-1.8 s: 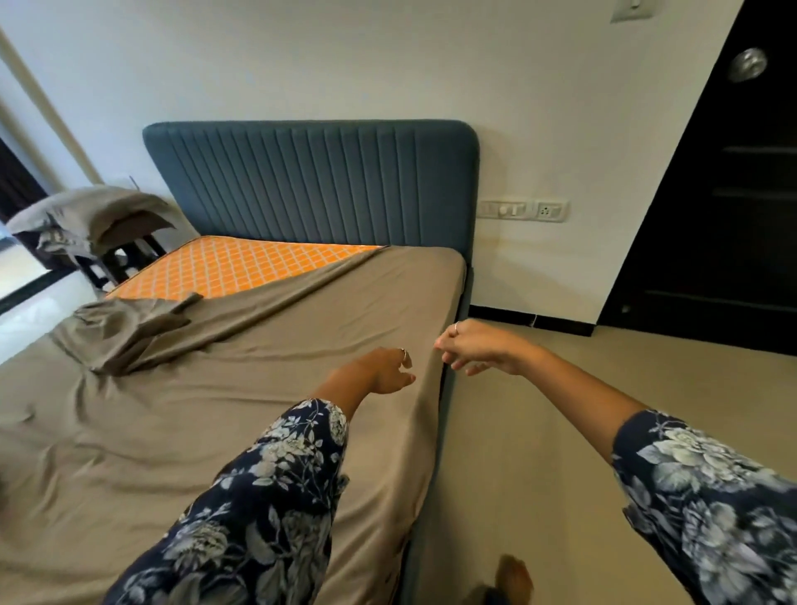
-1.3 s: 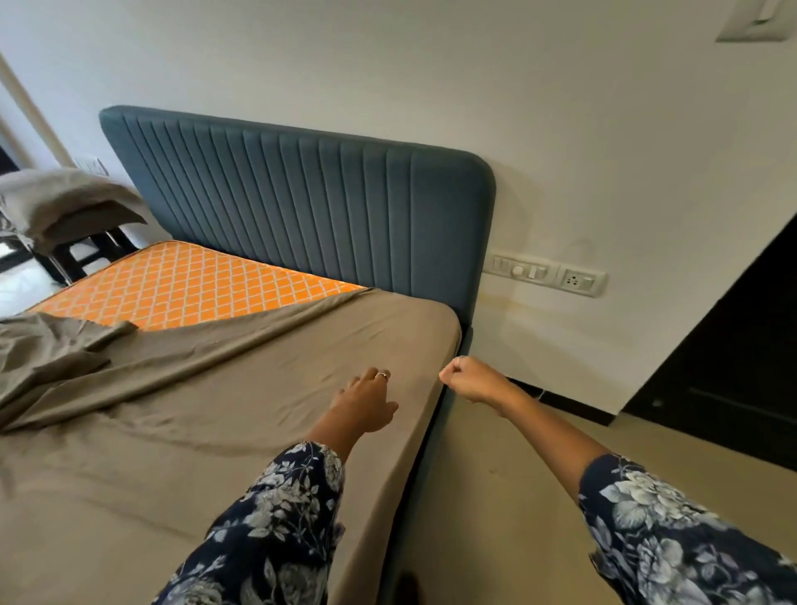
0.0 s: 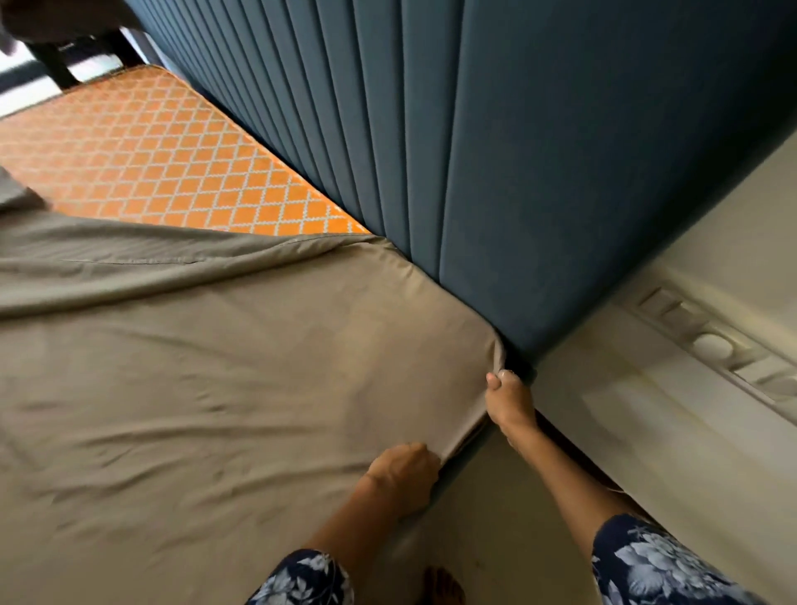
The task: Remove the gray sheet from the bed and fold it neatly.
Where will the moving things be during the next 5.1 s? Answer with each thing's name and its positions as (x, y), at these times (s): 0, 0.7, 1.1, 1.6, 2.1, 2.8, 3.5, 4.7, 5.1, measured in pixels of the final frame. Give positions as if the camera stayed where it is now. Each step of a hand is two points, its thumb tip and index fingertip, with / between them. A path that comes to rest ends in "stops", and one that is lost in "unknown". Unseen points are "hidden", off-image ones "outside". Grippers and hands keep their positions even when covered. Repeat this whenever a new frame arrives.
gray-brown bed sheet: (212, 399) hidden hidden outside outside outside outside outside hidden
left hand: (422, 474)/(421, 468) outside unknown
right hand: (490, 376)/(490, 385) outside unknown

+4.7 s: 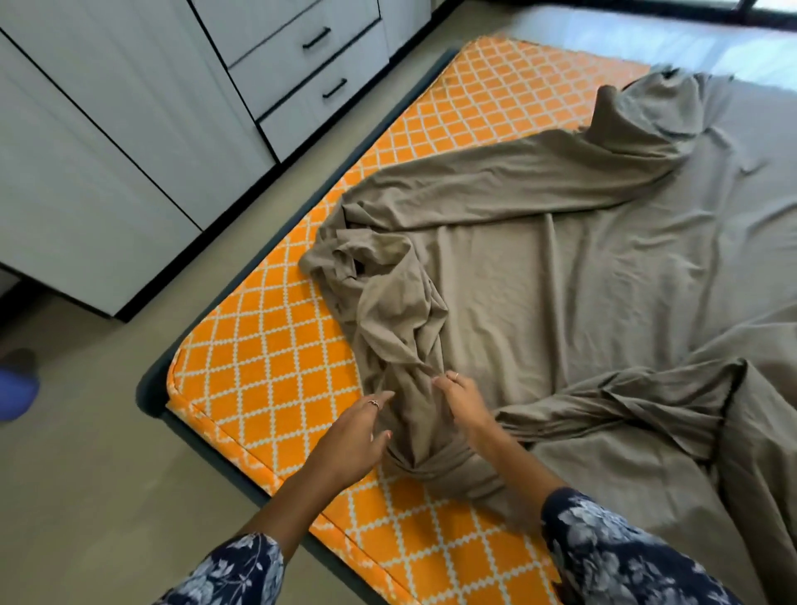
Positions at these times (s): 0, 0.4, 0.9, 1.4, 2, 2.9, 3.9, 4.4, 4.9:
gray-brown bed sheet: (573, 306) (672, 273) (684, 315) (665, 364) (709, 346) (718, 370) (673, 363) (775, 441) outside
left hand: (392, 423)/(392, 382) (437, 336)/(464, 302) (385, 248)/(397, 252) (676, 92)/(647, 87) (366, 98)/(394, 113) (681, 242)/(655, 225) outside/(359, 58) unknown
right hand: (433, 382)/(436, 393) (473, 346)/(486, 358) outside (670, 145)/(672, 164) outside (684, 213)/(703, 181) outside outside outside

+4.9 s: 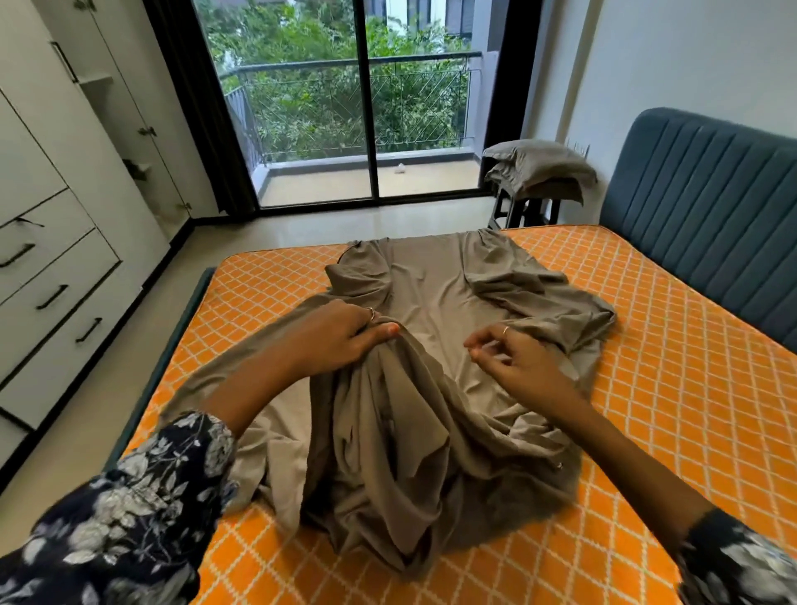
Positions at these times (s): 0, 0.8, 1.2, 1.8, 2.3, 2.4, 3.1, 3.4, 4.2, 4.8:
gray-brown bed sheet: (417, 380) (418, 382) (421, 379) (413, 374) (432, 393) (433, 391) (451, 371) (451, 374) (428, 347) (470, 349)
left hand: (403, 326)/(357, 345) (342, 353)/(305, 372) (322, 346)/(279, 367) (264, 303)/(231, 333) (424, 373)/(382, 355) (434, 367)/(391, 358) (409, 344)/(375, 353) (410, 335)/(376, 347) (319, 252)/(288, 284) (469, 273)/(411, 281)
right hand: (471, 349)/(464, 345) (432, 413)/(426, 403) (427, 409)/(428, 397) (531, 298)/(528, 314) (403, 346)/(417, 360) (417, 350)/(435, 363) (491, 425)/(484, 417) (475, 435)/(480, 414) (592, 279)/(589, 271) (447, 262)/(443, 267)

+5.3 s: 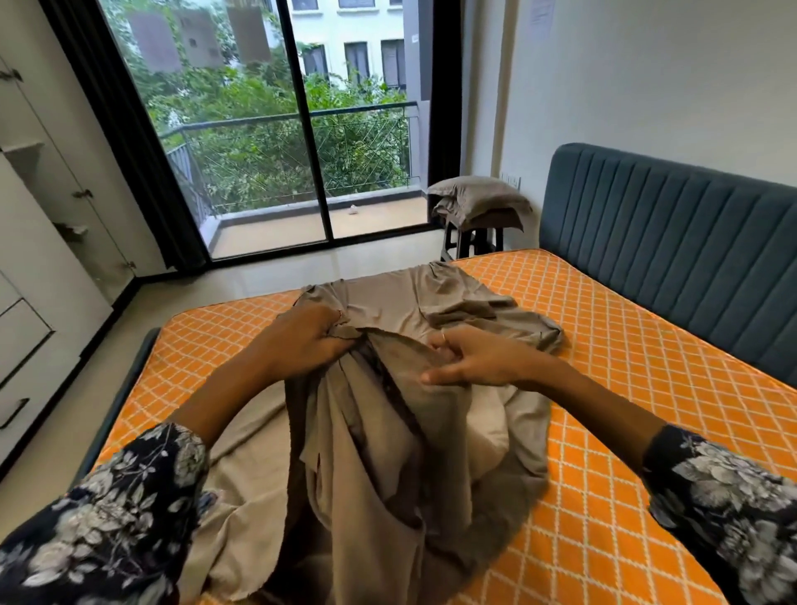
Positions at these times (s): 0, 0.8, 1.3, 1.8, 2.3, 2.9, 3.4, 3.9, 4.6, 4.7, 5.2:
gray-brown bed sheet: (392, 424) (407, 389) (405, 394) (425, 406) (413, 426) (419, 424) (424, 405) (424, 396) (394, 398) (387, 402) (389, 407)
left hand: (360, 329)/(325, 348) (366, 277)/(335, 292) (351, 410)/(302, 419) (438, 563)/(433, 554) (425, 541)/(442, 588) (444, 561)/(457, 536) (404, 555)/(421, 548) (382, 567)/(389, 549) outside outside (287, 530)/(302, 515)
right hand: (420, 378)/(440, 369) (499, 326)/(502, 341) (510, 417)/(499, 424) (440, 556)/(431, 551) (433, 567)/(434, 565) (446, 542)/(449, 523) (462, 519)/(439, 518) (456, 506)/(441, 496) (380, 488)/(380, 483) (378, 511)/(369, 506) (305, 480)/(294, 492)

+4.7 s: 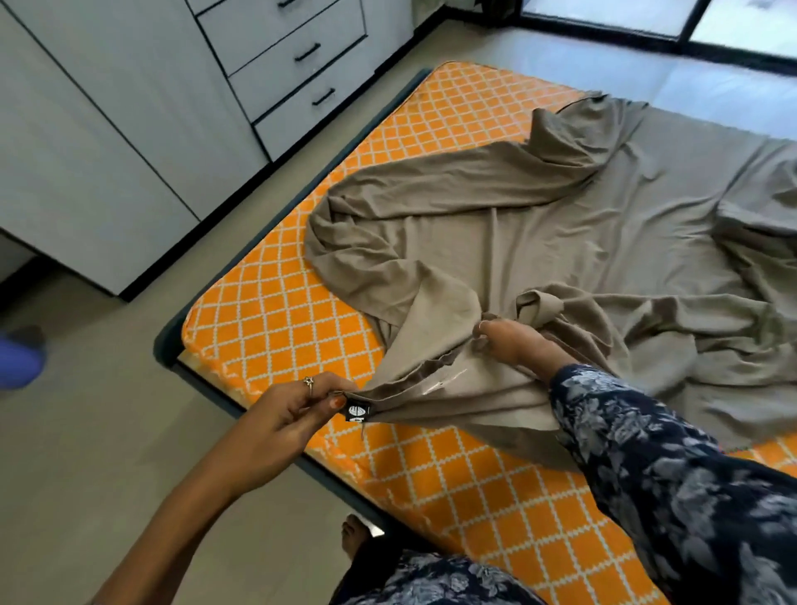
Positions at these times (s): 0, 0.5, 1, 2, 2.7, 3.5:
gray-brown bed sheet: (560, 268) (553, 271) (576, 298) (587, 248) hidden hidden
left hand: (348, 395)/(370, 394) (377, 294)/(400, 295) (508, 151)/(515, 127) outside unknown
right hand: (479, 348)/(476, 339) (426, 272)/(414, 274) (513, 172)/(529, 118) outside unknown

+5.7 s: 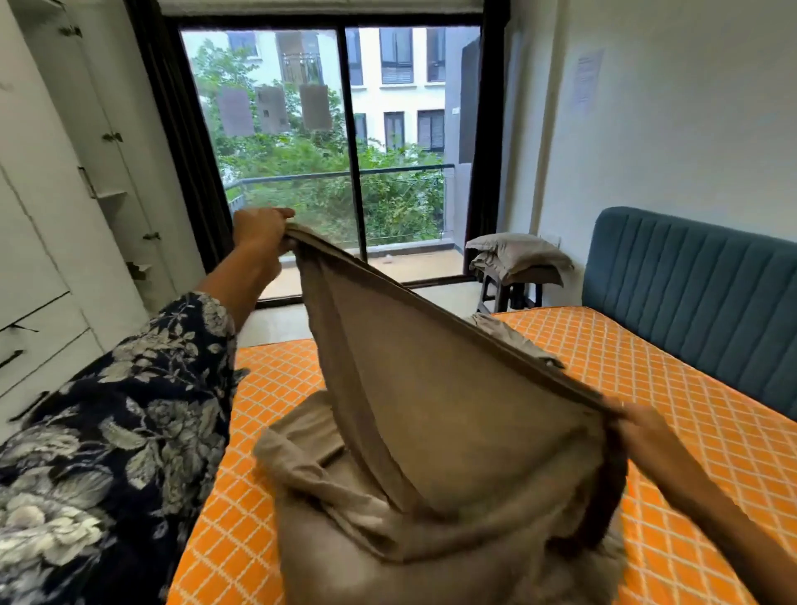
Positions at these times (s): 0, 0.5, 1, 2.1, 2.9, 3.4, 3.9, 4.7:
gray-brown bed sheet: (448, 449) (577, 185) (514, 163) (496, 177) (458, 348) (473, 413) (499, 468) (500, 462)
left hand: (282, 225)/(299, 215) outside outside outside (124, 237)/(120, 245) (164, 262)/(183, 264) (480, 322)/(465, 301) (492, 377)/(494, 373)
right hand: (607, 422)/(576, 417) outside outside (668, 54)/(657, 44) (617, 208)/(613, 196) (620, 279)/(610, 271) (523, 327)/(516, 326) (493, 570)/(489, 566)

